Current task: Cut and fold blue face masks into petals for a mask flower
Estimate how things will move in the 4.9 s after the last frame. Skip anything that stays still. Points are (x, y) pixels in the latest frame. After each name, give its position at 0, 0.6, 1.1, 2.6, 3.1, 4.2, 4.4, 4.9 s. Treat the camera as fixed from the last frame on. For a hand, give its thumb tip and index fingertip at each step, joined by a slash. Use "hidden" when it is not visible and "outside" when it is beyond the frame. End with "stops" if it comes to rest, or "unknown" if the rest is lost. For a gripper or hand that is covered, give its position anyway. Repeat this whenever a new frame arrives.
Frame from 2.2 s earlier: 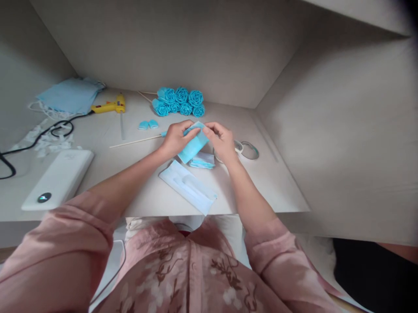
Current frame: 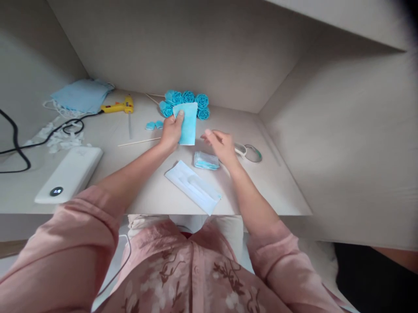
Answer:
blue face mask piece: (187, 123) (180, 118) hidden (175, 115) stops
white-handled scissors: (238, 150) (230, 143) (205, 166) (181, 146) (187, 140) stops
left hand: (184, 106)/(182, 122) (174, 104)/(178, 114) unknown
right hand: (207, 129)/(203, 140) (225, 145)/(230, 133) (217, 156)/(196, 167) (190, 140)/(181, 148) (198, 138)/(184, 145) (195, 141)/(184, 148) (199, 139)/(183, 148) (200, 137)/(183, 149)

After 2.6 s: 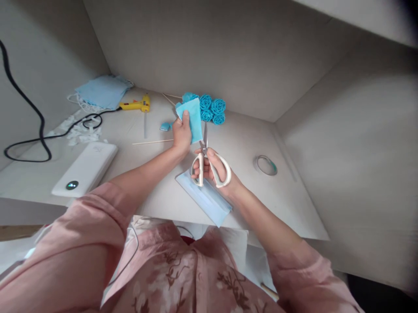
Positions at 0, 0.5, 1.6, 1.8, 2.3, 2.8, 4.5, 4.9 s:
white-handled scissors: (206, 159) (212, 152) (215, 155) (215, 154) (214, 155) (212, 157) (214, 155) (216, 155)
left hand: (186, 108)/(191, 120) (184, 108)/(190, 120) (185, 112)/(189, 123) (186, 109)/(190, 120) (185, 105)/(189, 117) (179, 106)/(185, 114) unknown
right hand: (207, 148)/(195, 154) (215, 147)/(199, 151) (213, 149)/(199, 155) (217, 148)/(198, 154) (217, 146)/(198, 155) (213, 148)/(195, 158) (215, 147)/(199, 154) (218, 145)/(201, 152)

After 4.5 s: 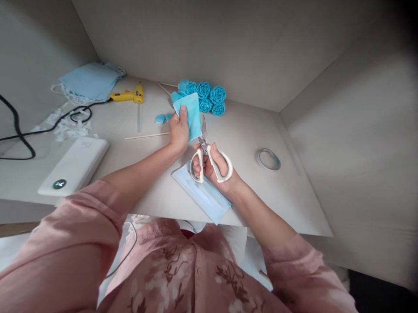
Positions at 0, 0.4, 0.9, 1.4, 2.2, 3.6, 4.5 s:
blue face mask piece: hidden (188, 114) (188, 113) (189, 114) (188, 113) (178, 102) (185, 110)

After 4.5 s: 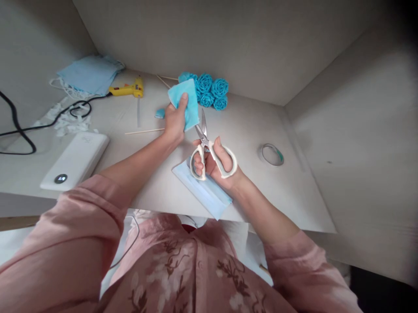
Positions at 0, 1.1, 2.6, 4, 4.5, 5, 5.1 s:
blue face mask piece: (186, 103) (192, 108) (193, 110) (189, 105) (180, 98) (187, 101) (186, 100)
left hand: (185, 90)/(186, 101) (189, 97)/(194, 106) (191, 98)/(192, 113) (193, 92)/(190, 99) (184, 85)/(183, 99) (190, 90)/(187, 97) (189, 89)/(187, 97)

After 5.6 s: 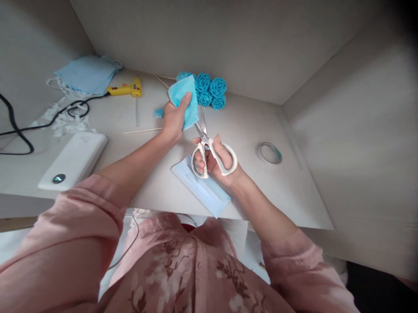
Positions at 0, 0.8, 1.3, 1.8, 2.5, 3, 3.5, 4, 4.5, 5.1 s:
blue face mask piece: (185, 100) (181, 100) (178, 98) (178, 98) (176, 96) (175, 96) (178, 97) (182, 99) (182, 98) (185, 101)
left hand: (189, 90)/(189, 97) (184, 88)/(182, 98) (176, 86)/(180, 100) (178, 85)/(182, 101) (174, 82)/(178, 98) (173, 82)/(177, 101) (177, 84)/(180, 100) (181, 85)/(182, 100) (180, 85)/(181, 98) (185, 88)/(185, 102)

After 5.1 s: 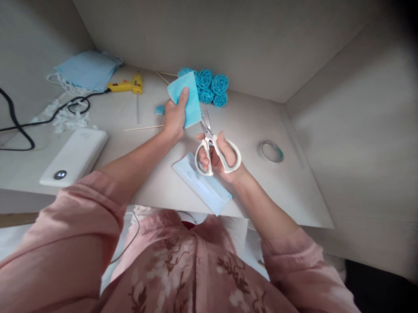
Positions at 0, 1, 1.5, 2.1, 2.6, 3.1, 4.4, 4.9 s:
blue face mask piece: (187, 98) (197, 105) (196, 106) (194, 105) (192, 103) (184, 98) (190, 103) (184, 100)
left hand: (186, 84)/(186, 99) (196, 91)/(198, 105) (196, 93)/(195, 108) (194, 91)/(195, 104) (195, 90)/(193, 101) (183, 79)/(184, 95) (188, 85)/(191, 103) (181, 85)/(186, 101)
right hand: (217, 126)/(197, 139) (224, 125)/(200, 134) (226, 123)/(203, 136) (218, 128)/(202, 135) (225, 122)/(200, 135) (221, 126)/(198, 139) (220, 127)/(197, 137) (217, 129)/(193, 139)

